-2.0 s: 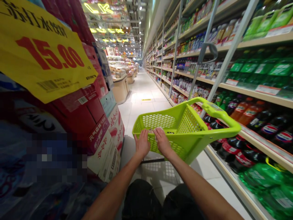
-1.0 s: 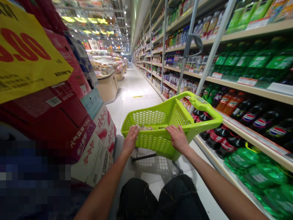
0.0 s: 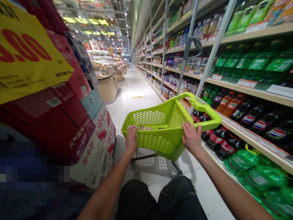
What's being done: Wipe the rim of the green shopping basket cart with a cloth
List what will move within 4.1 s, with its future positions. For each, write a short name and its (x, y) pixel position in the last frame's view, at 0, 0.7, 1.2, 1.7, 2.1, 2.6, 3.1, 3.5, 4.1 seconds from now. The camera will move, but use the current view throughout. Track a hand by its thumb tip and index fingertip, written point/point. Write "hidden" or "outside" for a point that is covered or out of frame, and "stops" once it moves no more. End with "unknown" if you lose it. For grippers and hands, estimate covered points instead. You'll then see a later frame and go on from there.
green shopping basket cart: (161, 130) (162, 131) (162, 130) (162, 130) (162, 129) (159, 128) (162, 129) (165, 127) (166, 120)
crumpled whitish cloth: (133, 128) (142, 127) (146, 128) (147, 127) (162, 135) (207, 119) (209, 119) (191, 119) (159, 141)
left hand: (135, 136)/(140, 128) (145, 136)/(151, 127) (148, 136)/(154, 127) (147, 135)/(153, 127) (160, 138)/(159, 125) (152, 141)/(152, 128) (149, 143)/(149, 131) (143, 146)/(141, 134) (155, 154)/(154, 140)
right hand: (184, 134)/(181, 124) (185, 135)/(181, 125) (185, 136)/(180, 126) (185, 136)/(181, 126) (164, 139)/(162, 128) (204, 123)/(202, 114) (208, 122)/(205, 113) (190, 121)/(187, 114) (163, 144)/(157, 136)

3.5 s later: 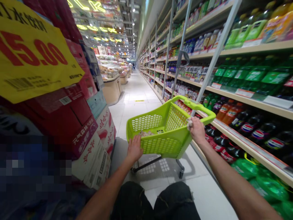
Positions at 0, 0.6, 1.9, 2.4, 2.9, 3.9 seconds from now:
green shopping basket cart: (164, 131) (165, 124) (164, 125) (164, 125) (162, 126) (159, 126)
crumpled whitish cloth: (190, 123) (158, 144) (171, 146) (163, 148) (167, 147) (175, 143)
left hand: (142, 148)/(141, 136) (153, 156)/(153, 143) (150, 150)/(157, 144) unknown
right hand: (188, 126)/(186, 119) (162, 147)/(156, 139) (172, 150)/(167, 144) (165, 151)/(160, 146) unknown

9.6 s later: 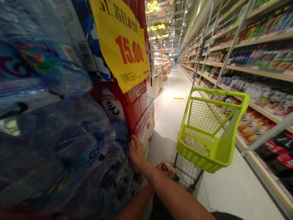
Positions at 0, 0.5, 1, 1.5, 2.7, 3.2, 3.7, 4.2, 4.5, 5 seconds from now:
green shopping basket cart: (210, 131) (212, 129) (225, 136) (229, 143) (236, 148) (237, 148) (235, 148) (232, 147) (230, 146) (228, 146)
crumpled whitish cloth: hidden (183, 142) (251, 165) (250, 176) (243, 173) (253, 179) (241, 193) (211, 175) (206, 174) (249, 171)
right hand: (132, 140)/(129, 134) (198, 152)/(196, 148) (248, 170)/(245, 158) (242, 184)/(231, 174) (243, 193)/(234, 181) (255, 199)/(244, 185) (249, 201)/(239, 185) (214, 182)/(206, 173) (206, 179)/(199, 170) (243, 178)/(232, 168)

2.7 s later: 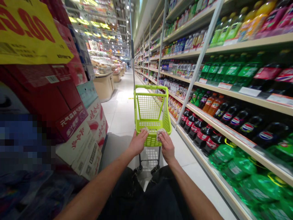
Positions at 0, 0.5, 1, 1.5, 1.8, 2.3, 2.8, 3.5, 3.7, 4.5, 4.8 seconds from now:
crumpled whitish cloth: (161, 133) (167, 135) (163, 148) (146, 144) (142, 145) (163, 131) (164, 132) (147, 136) (171, 135) (164, 137) (170, 138)
left hand: (141, 141)/(148, 134) (141, 143)/(148, 134) (140, 144)/(147, 134) (132, 141)/(140, 132) (132, 140)/(139, 131) (133, 139)/(139, 131) (134, 141)/(141, 132) (136, 144)/(142, 135) (140, 147)/(147, 137) (147, 141)/(149, 140) (158, 146)/(157, 147)
right hand: (162, 146)/(157, 140) (168, 146)/(164, 141) (167, 150)/(162, 143) (149, 149)/(143, 144) (143, 149)/(138, 145) (161, 137)/(156, 134) (162, 138)/(158, 133) (155, 142)/(148, 137) (169, 142)/(164, 134) (166, 144)/(161, 136) (175, 142)/(170, 136)

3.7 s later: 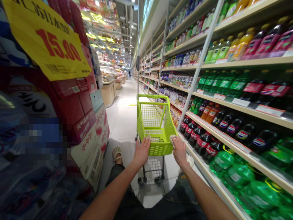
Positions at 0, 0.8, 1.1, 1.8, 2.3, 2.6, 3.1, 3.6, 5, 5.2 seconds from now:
green shopping basket cart: (155, 126) (156, 127) (156, 128) (157, 134) (156, 135) (157, 136) (156, 136) (156, 133) (157, 138) (157, 139)
crumpled whitish cloth: (173, 139) (166, 141) (172, 142) (182, 143) (164, 133) (154, 129) (155, 129) (149, 125) (170, 125) (129, 68)
left hand: (145, 150)/(151, 141) (152, 145)/(153, 143) (161, 149)/(160, 150) (144, 137)/(150, 126) (137, 135)/(141, 123) (127, 131)/(129, 118) (124, 132)/(127, 119) (179, 163)/(176, 158) (134, 128)/(136, 118) (121, 126)/(125, 116)
right hand: (171, 146)/(166, 139) (168, 148)/(163, 140) (176, 146)/(172, 140) (181, 151)/(176, 141) (164, 139)/(160, 131) (155, 136)/(150, 128) (152, 133)/(147, 127) (150, 134)/(147, 126) (175, 134)/(169, 125) (137, 83)/(126, 76)

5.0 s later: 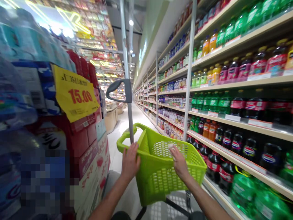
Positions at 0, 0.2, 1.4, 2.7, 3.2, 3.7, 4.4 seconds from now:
green shopping basket cart: (160, 164) (161, 165) (160, 160) (159, 156) (158, 157) (157, 155) (160, 157)
crumpled whitish cloth: (171, 147) (131, 104) (139, 151) (175, 168) (187, 179) (198, 166) (188, 179)
left hand: (137, 155)/(139, 144) (124, 153)/(128, 142) (125, 160)/(130, 145) (161, 172)/(166, 159) (173, 175)/(178, 163) (178, 175)/(182, 164) (168, 175)/(173, 162)
right hand: (178, 157)/(171, 147) (137, 115)/(129, 110) (141, 166)/(135, 162) (179, 179)/(172, 172) (191, 182)/(182, 175) (204, 180)/(195, 171) (194, 185)/(184, 175)

